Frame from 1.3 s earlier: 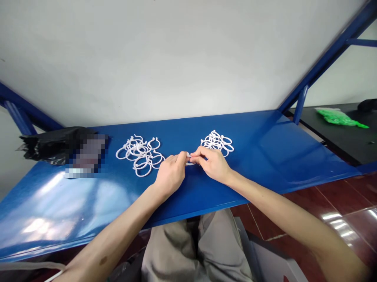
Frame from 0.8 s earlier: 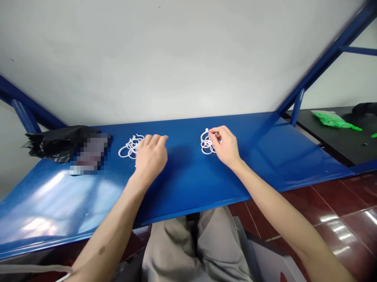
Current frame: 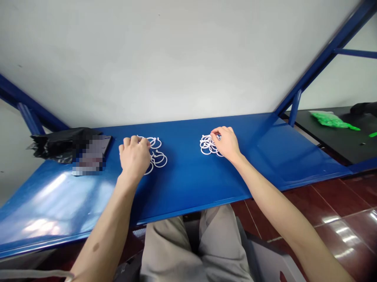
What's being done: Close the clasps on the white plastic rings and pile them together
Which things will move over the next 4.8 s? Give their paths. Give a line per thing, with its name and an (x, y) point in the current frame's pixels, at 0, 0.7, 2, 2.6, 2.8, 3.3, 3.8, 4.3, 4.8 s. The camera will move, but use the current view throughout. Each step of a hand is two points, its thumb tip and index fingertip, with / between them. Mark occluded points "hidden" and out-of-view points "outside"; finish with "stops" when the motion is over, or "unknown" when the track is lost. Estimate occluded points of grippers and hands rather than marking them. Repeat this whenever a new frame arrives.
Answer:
white plastic clasp ring: hidden (190, 150) (225, 141) hidden hidden hidden hidden hidden hidden
white plastic clasp ring: (156, 143) (156, 143) (160, 144) (185, 144) (192, 151) (190, 155) (204, 144) hidden hidden
white plastic clasp ring: hidden hidden hidden hidden hidden hidden hidden (161, 160) (175, 154)
left hand: (148, 145)/(150, 147) (185, 152)/(184, 149) (157, 147)/(158, 149) (181, 149)/(182, 150) (191, 157)/(190, 156) (186, 153)/(188, 154) (169, 153)/(181, 147) (162, 154)/(165, 156) (175, 149)/(181, 149)
right hand: (213, 133)/(211, 135) (192, 150)/(193, 147) (224, 133)/(223, 134) (205, 137)/(204, 138) (194, 147)/(193, 147) (191, 152)/(192, 155) (205, 140)/(201, 142) (211, 148)/(209, 151) (204, 143)/(202, 143)

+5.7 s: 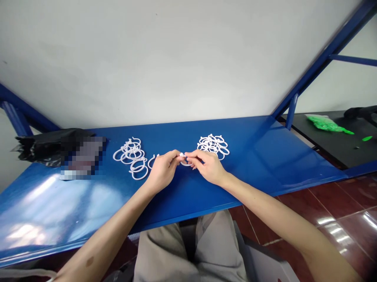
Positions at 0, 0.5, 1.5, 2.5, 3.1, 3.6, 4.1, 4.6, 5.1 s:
white plastic clasp ring: (185, 160) (189, 157) (224, 144) hidden hidden hidden hidden hidden hidden
white plastic clasp ring: (153, 162) (154, 162) (155, 161) (186, 155) (184, 161) (202, 146) (226, 143) hidden hidden
left hand: (182, 156)/(182, 162) (176, 155)/(179, 154) (157, 155)/(158, 156) (184, 153)/(182, 158) (179, 157)/(181, 163) (173, 150)/(175, 147) (149, 150)/(149, 145) (156, 152)/(165, 148) (166, 153)/(165, 156)
right hand: (188, 158)/(184, 159) (190, 156)/(184, 155) (224, 139)/(222, 140) (191, 154)/(188, 150) (188, 160)/(187, 163) (203, 142)/(201, 144) (224, 139)/(223, 139) (224, 135)/(222, 138) (199, 147)/(197, 149)

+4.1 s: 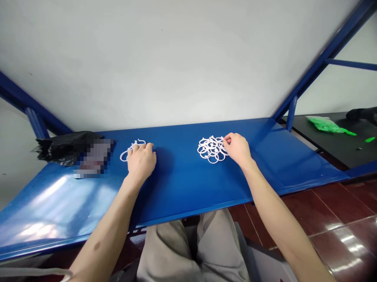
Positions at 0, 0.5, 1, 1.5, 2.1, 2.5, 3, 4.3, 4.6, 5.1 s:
white plastic clasp ring: hidden hidden (169, 150) (188, 159) (190, 163) (208, 144) (227, 139) hidden hidden hidden
white plastic clasp ring: hidden hidden (167, 152) (169, 152) (174, 153) (174, 153) (173, 153) (188, 154) (187, 159) (194, 154)
left hand: (154, 152)/(153, 146) (160, 153)/(168, 149) (170, 154)/(168, 157) (189, 157)/(185, 156) (187, 161)/(187, 165) (182, 154)/(183, 152) (175, 157)/(174, 154) (185, 154)/(186, 151) (184, 157)/(185, 160) (182, 154)/(182, 153)
right hand: (225, 140)/(224, 141) (224, 136)/(223, 139) (200, 148)/(199, 150) (191, 156)/(190, 157) (192, 162)/(191, 167) (209, 140)/(204, 138) (226, 136)/(225, 136) (193, 154)/(190, 151) (192, 158)/(187, 160) (196, 150)/(192, 151)

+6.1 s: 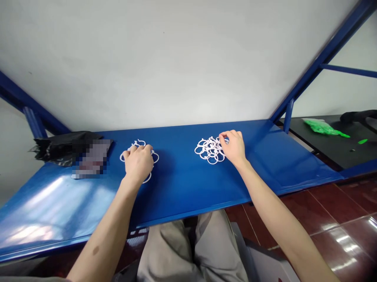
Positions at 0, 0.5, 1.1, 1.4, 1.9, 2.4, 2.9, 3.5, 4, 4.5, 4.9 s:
white plastic clasp ring: (153, 157) (183, 157) (187, 158) (187, 161) (223, 142) hidden hidden hidden hidden hidden hidden
white plastic clasp ring: (146, 152) (146, 152) (146, 152) (146, 152) (154, 151) (161, 150) (184, 148) (189, 155) (189, 161) (224, 143) hidden
left hand: (149, 153)/(152, 151) (178, 152)/(180, 146) (185, 157)/(187, 154) (187, 159)/(188, 159) (158, 152)/(149, 152) (162, 152)/(162, 154) (183, 155)/(185, 156) (186, 154)/(185, 153) (184, 160)/(187, 162) (145, 165)/(152, 153) (148, 164)/(152, 161)
right hand: (222, 136)/(219, 138) (189, 163)/(188, 156) (192, 159)/(189, 160) (192, 161)/(187, 162) (222, 137)/(220, 136) (211, 147)/(207, 146) (198, 152)/(196, 148) (194, 156)/(192, 153) (190, 163)/(188, 165) (224, 143)/(222, 143) (225, 152)/(224, 150)

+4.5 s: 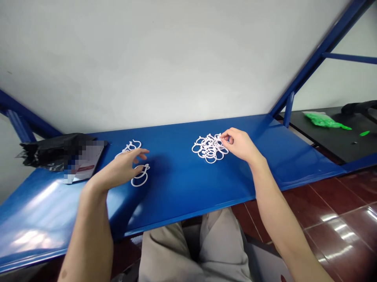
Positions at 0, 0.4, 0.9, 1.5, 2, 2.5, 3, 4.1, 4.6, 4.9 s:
white plastic clasp ring: (140, 179) (140, 171) (139, 152) (143, 157) (142, 153) (155, 152) (162, 159) (177, 154) stops
white plastic clasp ring: (141, 171) (143, 167) (152, 155) (153, 158) (152, 157) (162, 157) (171, 159) hidden (163, 162) (163, 162)
left hand: (141, 166)/(148, 153) (145, 165)/(149, 161) (142, 148)/(144, 145) (147, 151)/(149, 148) (142, 147)/(142, 144) (156, 147)/(154, 144) (164, 155)/(163, 153) (175, 152)/(174, 148) (173, 150)/(171, 153) (172, 149)/(170, 143)
right hand: (223, 140)/(221, 140) (225, 150)/(223, 147) (224, 144)/(222, 144) (224, 149)/(221, 148) (223, 150)/(221, 151) (189, 153)/(187, 152) (178, 159)/(171, 153) (181, 152)/(176, 149) (179, 155)/(177, 157) (180, 154)/(180, 157)

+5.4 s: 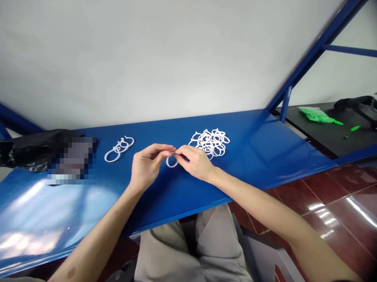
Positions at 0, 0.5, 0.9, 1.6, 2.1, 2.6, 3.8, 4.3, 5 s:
white plastic clasp ring: (172, 160) (201, 141) hidden hidden hidden hidden hidden hidden hidden
white plastic clasp ring: (155, 157) (153, 156) (156, 156) (176, 152) (175, 158) (207, 135) hidden hidden hidden
white plastic clasp ring: (127, 142) (127, 142) (127, 142) (127, 142) (127, 142) (127, 142) (174, 147) (174, 152) (189, 142)
left hand: (173, 150)/(171, 148) (148, 153)/(148, 149) (153, 154)/(153, 153) (173, 149)/(173, 150) (170, 157)/(173, 158) (137, 146)/(135, 141) (175, 153)/(176, 147) (172, 150)/(174, 146) (155, 149)/(164, 140)
right hand: (174, 154)/(173, 159) (202, 138)/(197, 138) (199, 139)/(195, 140) (178, 151)/(177, 148) (176, 159)/(175, 161) (206, 129)/(203, 131) (181, 148)/(180, 144) (178, 150)/(178, 152) (190, 138)/(187, 138)

